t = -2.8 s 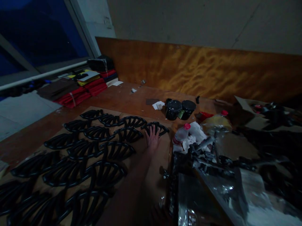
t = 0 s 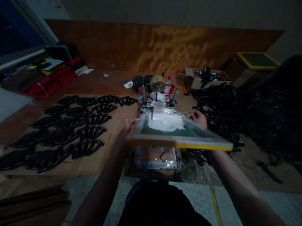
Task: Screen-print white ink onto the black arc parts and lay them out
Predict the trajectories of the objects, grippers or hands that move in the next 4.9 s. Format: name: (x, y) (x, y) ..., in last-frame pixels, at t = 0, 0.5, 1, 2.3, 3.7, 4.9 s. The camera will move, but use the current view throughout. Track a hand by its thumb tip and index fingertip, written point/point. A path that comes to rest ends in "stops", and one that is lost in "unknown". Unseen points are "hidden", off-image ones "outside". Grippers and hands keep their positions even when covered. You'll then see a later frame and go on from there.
aluminium screen-printing frame: (170, 127) (165, 118) (165, 118) (166, 140) (166, 141) (172, 119)
black arc part: hidden (146, 148) hidden (125, 139) stops
left hand: (129, 121)/(138, 121) (158, 150)/(157, 148) unknown
right hand: (187, 110)/(185, 110) (158, 147)/(157, 147) (187, 128)/(183, 126) unknown

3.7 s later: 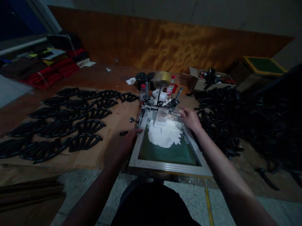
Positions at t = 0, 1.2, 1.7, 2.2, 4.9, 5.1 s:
aluminium screen-printing frame: (165, 141) (173, 119) (175, 118) (164, 142) (172, 117) (173, 116)
black arc part: hidden hidden (157, 139) hidden (111, 143) (112, 144)
black arc part: hidden hidden hidden hidden (178, 136) (156, 140)
left hand: (137, 134)/(141, 132) (121, 140)/(117, 145) (135, 111)/(139, 114) (138, 136)/(141, 133) (120, 138)/(117, 144) (133, 114)/(138, 119)
right hand: (178, 113)/(177, 110) (198, 132)/(197, 129) (163, 141)/(159, 139) (180, 133)/(180, 132) (178, 140)/(174, 133) (159, 144)/(152, 140)

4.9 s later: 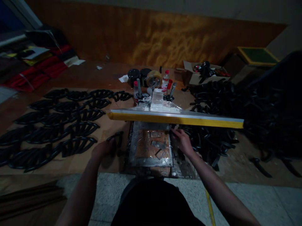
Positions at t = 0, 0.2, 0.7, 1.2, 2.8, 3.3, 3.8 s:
aluminium screen-printing frame: (168, 114) (169, 113) (159, 139) (158, 139) (164, 113) (164, 113) (158, 140)
ink-covered squeegee: (157, 100) (157, 100) (157, 100) (154, 144) (158, 98) stops
black arc part: (174, 133) (152, 138) hidden hidden hidden hidden (100, 155)
black arc part: hidden hidden hidden hidden (188, 141) (154, 140) hidden
left hand: (115, 139)/(112, 145) (124, 113)/(131, 118) (135, 140)/(135, 135) (138, 141)/(137, 136) unknown
right hand: (175, 136)/(170, 130) (155, 142)/(148, 139) (178, 121)/(178, 117) (160, 146)/(156, 146) (190, 144)/(185, 141) (159, 142)/(153, 139) unknown

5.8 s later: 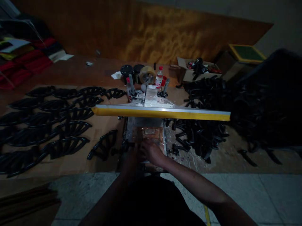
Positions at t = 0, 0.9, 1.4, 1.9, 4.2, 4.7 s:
aluminium screen-printing frame: (157, 110) (157, 110) (153, 136) (150, 136) (143, 101) (143, 101)
ink-covered squeegee: (151, 97) (151, 97) (151, 97) (146, 142) (147, 95) (147, 95)
black arc part: (114, 136) (114, 136) (114, 136) (114, 136) (110, 133) (116, 125)
black arc part: (93, 154) (93, 154) (93, 154) (93, 154) (87, 160) (87, 152)
black arc part: hidden hidden (86, 164) (86, 164) (80, 170) (77, 160)
right hand: (146, 144)/(143, 144) (152, 137)/(147, 135) (176, 122)/(172, 121) (154, 143)/(150, 142) (107, 144)/(107, 144) (112, 136)/(113, 135)

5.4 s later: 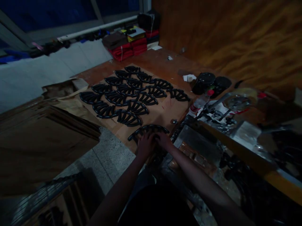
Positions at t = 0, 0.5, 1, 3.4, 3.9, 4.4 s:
aluminium screen-printing frame: (257, 154) (257, 154) (257, 154) (257, 154) (257, 154) (237, 192)
bunch of black arc parts: hidden hidden (152, 124) (174, 105) stops
black arc part: hidden hidden hidden (141, 134) (151, 137) (169, 142)
black arc part: hidden hidden hidden (225, 210) (188, 160) hidden
left hand: (154, 142)/(153, 134) (156, 139)/(156, 134) (157, 132)/(154, 127) (148, 145)/(149, 143) (166, 136)/(166, 130) (189, 150)/(191, 150)
right hand: (156, 139)/(154, 134) (158, 137)/(156, 134) (171, 138)/(167, 134) (234, 219)/(228, 206) (197, 171)/(191, 162) (250, 182)/(238, 176)

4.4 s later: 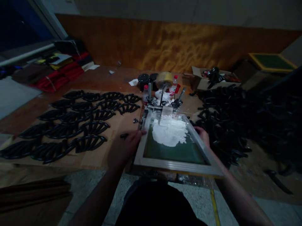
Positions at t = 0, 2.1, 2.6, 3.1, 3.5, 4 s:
aluminium screen-printing frame: (172, 138) (176, 116) (176, 116) (170, 139) (165, 142) (165, 143)
ink-covered squeegee: (167, 116) (167, 116) (167, 116) (167, 116) (161, 126) (159, 145)
black arc part: hidden (183, 144) (167, 140) hidden hidden hidden
right hand: (189, 129)/(185, 131) (182, 151)/(179, 147) (176, 141)/(170, 138) unknown

